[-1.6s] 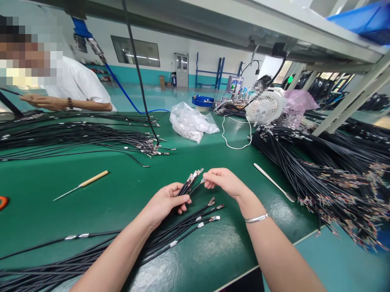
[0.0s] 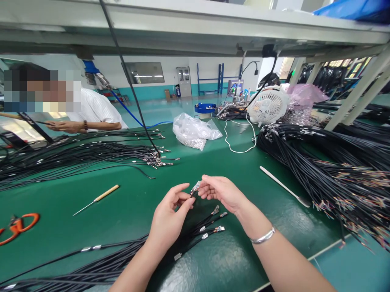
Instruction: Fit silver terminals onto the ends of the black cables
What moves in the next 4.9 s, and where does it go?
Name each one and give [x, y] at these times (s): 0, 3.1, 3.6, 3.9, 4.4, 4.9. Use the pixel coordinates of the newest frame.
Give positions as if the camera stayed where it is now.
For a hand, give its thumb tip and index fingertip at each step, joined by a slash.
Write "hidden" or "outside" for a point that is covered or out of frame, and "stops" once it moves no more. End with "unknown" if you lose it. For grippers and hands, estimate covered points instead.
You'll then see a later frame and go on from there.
bunch of black cables with silver terminals: [188, 197] outside outside [196, 205] [182, 195] [182, 197]
black cable with silver terminal: [193, 193] [73, 184] hidden hidden hidden hidden
black cable with silver terminal: hidden hidden [211, 195] [211, 195] [197, 176] [202, 190]
left hand: [193, 198]/[188, 187] [35, 194]/[33, 192] [135, 212]/[142, 202] [195, 222]/[190, 211] [188, 200]/[190, 204] [189, 199]/[189, 203]
right hand: [201, 178]/[197, 189] [153, 157]/[150, 154] [198, 169]/[196, 172] [214, 169]/[212, 171] [214, 168]/[211, 170] [213, 167]/[208, 165]

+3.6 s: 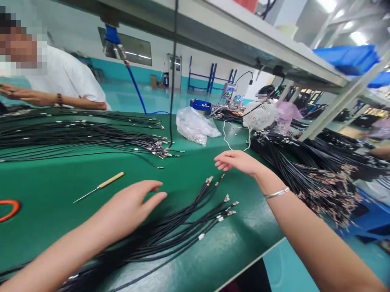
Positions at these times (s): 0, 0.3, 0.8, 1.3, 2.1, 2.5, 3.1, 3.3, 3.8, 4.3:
bunch of black cables with silver terminals: [177, 217] [206, 197] [200, 181] [201, 181] [197, 183] [196, 182] [208, 180] [217, 175] [228, 182] [227, 183]
black cable with silver terminal: [214, 188] [214, 188] [204, 168] [209, 181] [208, 177] [208, 175] [214, 173] [217, 172] [216, 177] [215, 176]
left hand: [163, 195]/[161, 187] [211, 207]/[204, 197] [207, 187]/[206, 191] [210, 185]/[207, 190] [210, 189]/[204, 187] [208, 188]/[202, 187] [209, 181]/[204, 169] [230, 171]/[226, 167] [235, 166]/[234, 164] [234, 165]/[230, 163]
right hand: [219, 160]/[215, 162] [226, 162]/[223, 164] [223, 162]/[220, 163] [228, 159]/[222, 158] [233, 158]/[227, 156] [233, 158]/[228, 154] [235, 158]/[229, 155] [237, 161]/[232, 158] [236, 161]/[232, 160] [235, 159]/[232, 164]

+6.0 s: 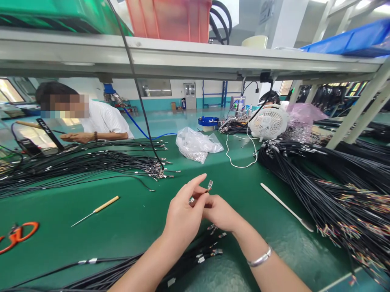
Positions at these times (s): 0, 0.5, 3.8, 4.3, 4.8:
bunch of black cables with silver terminals: [194, 203] [195, 204] outside stops
black cable with silver terminal: [206, 193] [206, 193] outside outside [76, 183]
left hand: [203, 196]/[205, 177] [206, 196]/[212, 190] outside outside [19, 196]/[19, 191]

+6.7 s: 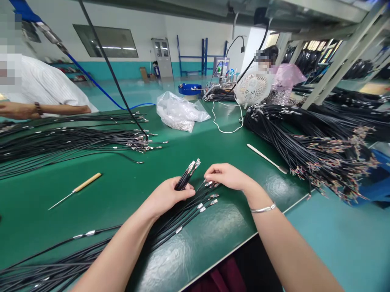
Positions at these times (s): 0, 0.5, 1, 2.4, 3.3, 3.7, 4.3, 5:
black cable with silver terminal: [200, 187] [200, 184] [196, 181] [194, 179] hidden hidden hidden hidden
right hand: [207, 178]/[207, 179] [207, 175]/[205, 175] [207, 175]/[203, 166] [203, 172]/[200, 170] [215, 176]/[213, 174] [215, 175]/[212, 169] [215, 174]/[212, 169] [210, 170]/[208, 167]

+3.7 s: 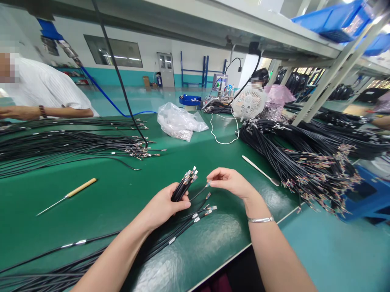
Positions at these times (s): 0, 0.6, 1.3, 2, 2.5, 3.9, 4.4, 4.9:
black cable with silver terminal: [200, 204] [200, 204] [200, 204] [197, 199] [196, 192] stops
left hand: [190, 203]/[187, 199] [190, 202]/[187, 199] [190, 200]/[188, 197] [193, 199]/[189, 199] [193, 203]/[187, 199] [187, 187]/[191, 176] [195, 189]/[200, 187] [195, 190]/[201, 187]
right hand: [211, 185]/[208, 179] [211, 184]/[208, 178] [206, 180]/[205, 176] [207, 186]/[206, 185] [206, 184]/[205, 183] [203, 186]/[203, 183] stops

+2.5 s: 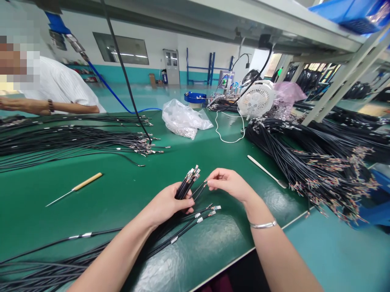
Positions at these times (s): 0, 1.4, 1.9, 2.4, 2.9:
black cable with silver terminal: [199, 191] [197, 187] [199, 188] [199, 189] [191, 187]
left hand: [196, 202]/[189, 197] [190, 185]/[195, 175] [198, 188]/[203, 186] [198, 189]/[204, 186] [194, 186]/[194, 180]
right hand: [209, 183]/[208, 182] [207, 185]/[207, 182] [206, 186]/[206, 183] [206, 187]/[206, 183] [196, 196]/[192, 190]

